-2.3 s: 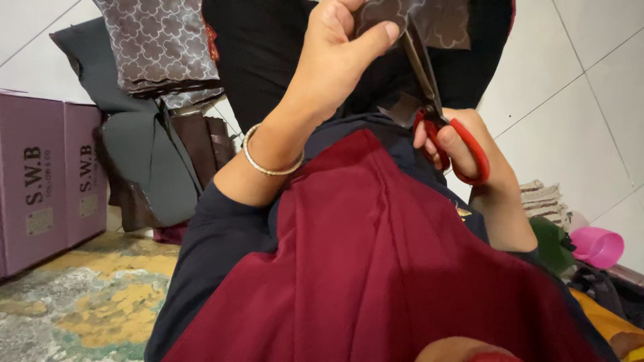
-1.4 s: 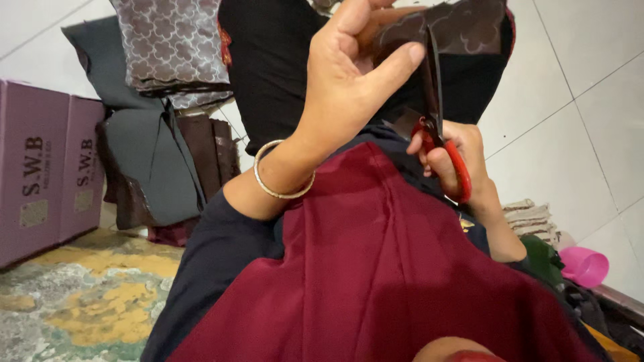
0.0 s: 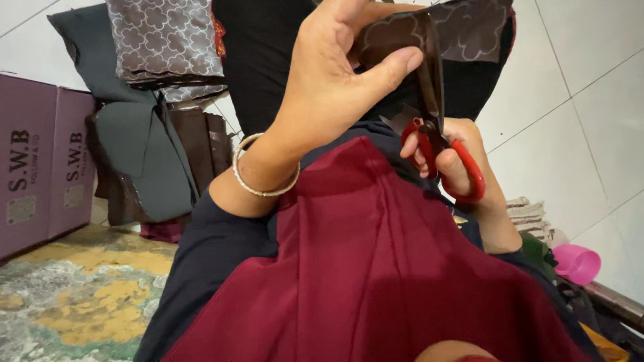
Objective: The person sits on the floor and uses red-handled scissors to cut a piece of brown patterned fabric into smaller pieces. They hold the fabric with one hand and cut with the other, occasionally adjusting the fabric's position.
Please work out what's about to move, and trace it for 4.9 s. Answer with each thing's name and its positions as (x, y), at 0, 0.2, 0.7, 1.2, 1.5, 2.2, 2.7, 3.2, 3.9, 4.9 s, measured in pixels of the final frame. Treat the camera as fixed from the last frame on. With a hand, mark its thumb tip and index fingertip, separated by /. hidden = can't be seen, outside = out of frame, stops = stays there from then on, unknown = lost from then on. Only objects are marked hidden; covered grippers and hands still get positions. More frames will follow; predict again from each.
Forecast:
red-handled scissors: (434, 129) (444, 126) (442, 126) (436, 125) (433, 120) (421, 119) (423, 117) (474, 73) (553, 22) (482, 57)
small brown flower-shaped fabric piece: (392, 38) (409, 36) (411, 36) (402, 32) (398, 27) (392, 41) (391, 35) (373, 11) (438, 29) (388, 34)
brown patterned fabric sheet: (473, 30) (489, 29) (487, 32) (474, 30) (472, 27) (461, 35) (472, 35) hidden hidden hidden
left hand: (411, 58)/(406, 8) (429, 57)/(425, 11) (430, 56)/(429, 16) (418, 54)/(424, 10) (420, 46)/(422, 8) (412, 57)/(402, 13) (406, 56)/(401, 11) (388, 12)/outside (422, 44)/(419, 9) (392, 32)/(397, 20)
right hand: (451, 159)/(412, 156) (459, 157)/(420, 155) (460, 156)/(420, 156) (456, 153)/(412, 156) (453, 147)/(413, 155) (441, 148)/(405, 150) (440, 145)/(415, 154) (423, 108)/(430, 89) (474, 27)/(494, 25) (439, 99)/(428, 81)

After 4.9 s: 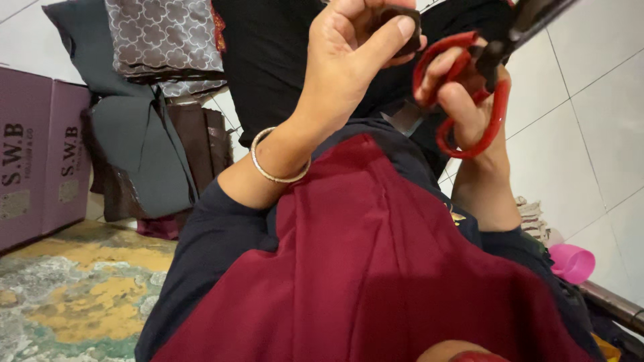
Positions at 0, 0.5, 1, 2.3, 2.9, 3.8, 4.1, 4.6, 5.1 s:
red-handled scissors: (494, 52) (431, 110) (434, 109) (435, 114) (476, 67) (508, 39) (492, 40) (501, 32) (442, 82)
small brown flower-shaped fabric piece: (399, 26) (393, 32) (400, 43) (402, 51) (422, 55) (439, 47) (430, 46) (413, 53) (394, 48)
left hand: (403, 24)/(408, 12) (407, 42)/(400, 24) (415, 55)/(404, 19) (418, 60)/(400, 54) (420, 54)/(419, 39) (407, 43)/(414, 32) (423, 54)/(430, 33) (412, 66)/(415, 33) (400, 56)/(396, 32)
right hand: (450, 95)/(437, 76) (431, 151)/(412, 122) (435, 147)/(414, 127) (446, 152)/(421, 135) (434, 91)/(433, 79) (452, 69)/(443, 63) (446, 72)/(435, 72) (444, 63)/(437, 68) (443, 128)/(414, 90)

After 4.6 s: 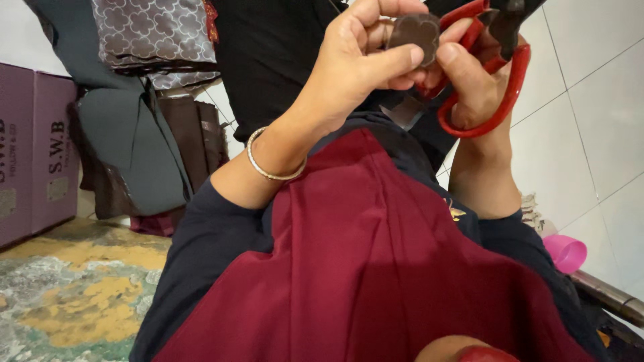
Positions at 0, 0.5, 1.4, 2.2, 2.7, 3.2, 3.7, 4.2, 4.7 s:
red-handled scissors: (508, 14) (444, 69) (435, 89) (446, 91) (516, 49) (502, 53) (431, 115) stops
small brown flower-shaped fabric piece: (414, 38) (394, 33) (407, 36) (412, 43) (439, 63) (430, 40) (389, 24) (392, 32) (393, 34)
left hand: (412, 52)/(416, 16) (400, 41)/(395, 14) (414, 43)/(401, 25) (419, 53)/(416, 30) (429, 72)/(445, 31) (435, 43)/(437, 26) (400, 30)/(398, 18) (407, 37)/(405, 20) (407, 38)/(403, 20)
right hand: (447, 49)/(439, 54) (445, 118)/(414, 78) (441, 128)/(409, 100) (462, 126)/(428, 115) (466, 77)/(459, 73) (464, 77)/(449, 83) (418, 141)/(418, 133) (414, 137)/(415, 135) (422, 143)/(421, 140)

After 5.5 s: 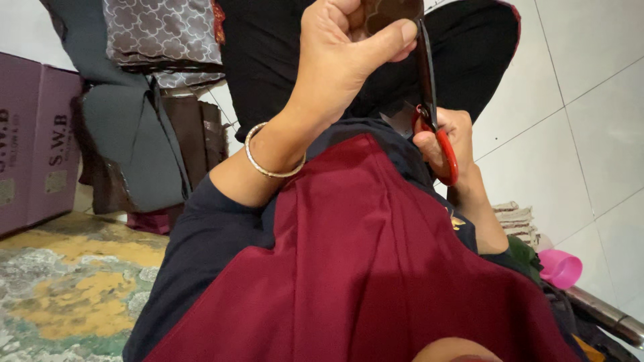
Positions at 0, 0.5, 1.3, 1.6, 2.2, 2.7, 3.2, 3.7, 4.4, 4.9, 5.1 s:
red-handled scissors: (429, 116) (413, 111) (457, 120) (450, 127) (448, 120) (447, 136) (438, 152) (438, 156) (443, 156) (438, 151) (435, 150)
small brown flower-shaped fabric piece: (392, 14) (336, 1) (290, 88) (284, 92) (298, 70) (389, 42) (382, 65) (386, 76) (391, 77) (387, 63) (377, 68)
left hand: (405, 28)/(404, 4) (358, 15)/outside (310, 80)/(311, 60) (305, 88)/(304, 70) (314, 71)/(290, 50) (385, 55)/(366, 39) (386, 81)/(391, 53) (380, 97)/(392, 67) (386, 94)/(398, 69) (387, 76)/(372, 86) (388, 79)/(367, 56)
right hand: (420, 139)/(428, 143) (412, 129)/(397, 133) (464, 97)/(414, 126) (456, 105)/(409, 133) (451, 108)/(404, 130) (434, 160)/(427, 139) (431, 186)/(425, 165) (433, 195)/(429, 172) (439, 197)/(445, 177) (428, 192)/(422, 159) (421, 184)/(419, 158)

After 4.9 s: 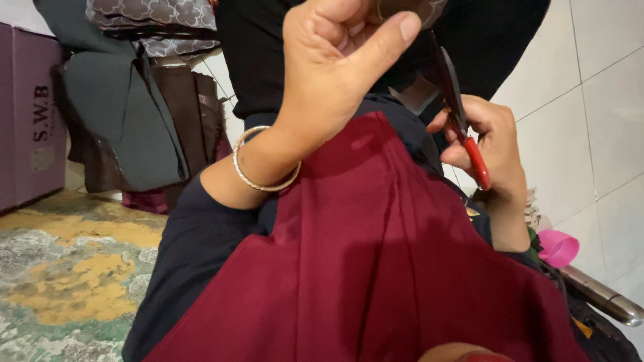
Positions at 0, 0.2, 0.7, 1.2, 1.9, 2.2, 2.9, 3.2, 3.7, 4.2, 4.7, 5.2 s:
red-handled scissors: (458, 120) (454, 118) (461, 117) (455, 118) (458, 122) (458, 121) (448, 121) (448, 121) (444, 117) (438, 116) (437, 115) (433, 111)
small brown flower-shaped fabric piece: (413, 10) (400, 16) (397, 23) (396, 26) (397, 29) (395, 28) (387, 36) (386, 36) (389, 33) (389, 30) (389, 29) (393, 26)
left hand: (411, 27)/(393, 39) (412, 31)/(390, 1) (402, 41)/(393, 12) (403, 40)/(395, 17) (407, 42)/(395, 32) (404, 42)/(395, 31) (399, 46)/(387, 41) (397, 47)/(383, 39) (400, 47)/(382, 39) (402, 40)/(383, 43) (398, 31)/(383, 21) (399, 31)/outside
right hand: (446, 165)/(438, 128) (438, 155)/(435, 127) (440, 154)/(441, 133) (440, 156)/(437, 132) (443, 160)/(449, 143) (444, 160)/(456, 146) (439, 158)/(442, 142) (441, 158)/(441, 144) (436, 153)/(440, 141) (431, 145)/(438, 143) (425, 145)/(430, 137) (427, 139)/(422, 136)

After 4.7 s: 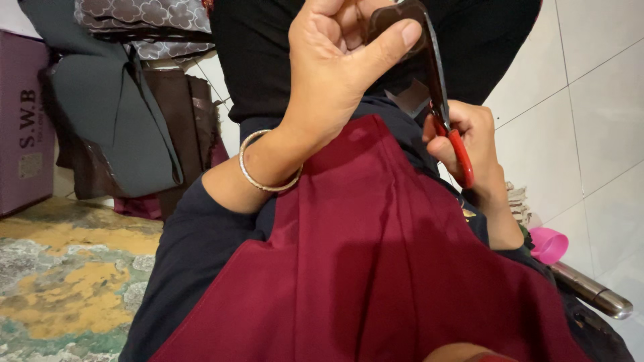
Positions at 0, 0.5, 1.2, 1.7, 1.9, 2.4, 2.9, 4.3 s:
red-handled scissors: (442, 117) (439, 113) (435, 117) (431, 116) (430, 114) (434, 112) (434, 112) (477, 100)
small brown flower-shaped fabric piece: (397, 28) (400, 26) (392, 36) (389, 38) (390, 36) (392, 33) (390, 33) (396, 45)
left hand: (407, 30)/(392, 20) (407, 30)/outside (398, 38)/outside (395, 42)/outside (397, 41)/outside (399, 37)/outside (397, 37)/outside (408, 54)/(395, 27)
right hand: (432, 148)/(434, 139) (435, 142)/(426, 138) (434, 144)/(432, 147) (429, 146)/(425, 141) (429, 143)/(421, 137) (434, 141)/(431, 142) (431, 140)/(432, 142) (463, 146)/(469, 122)

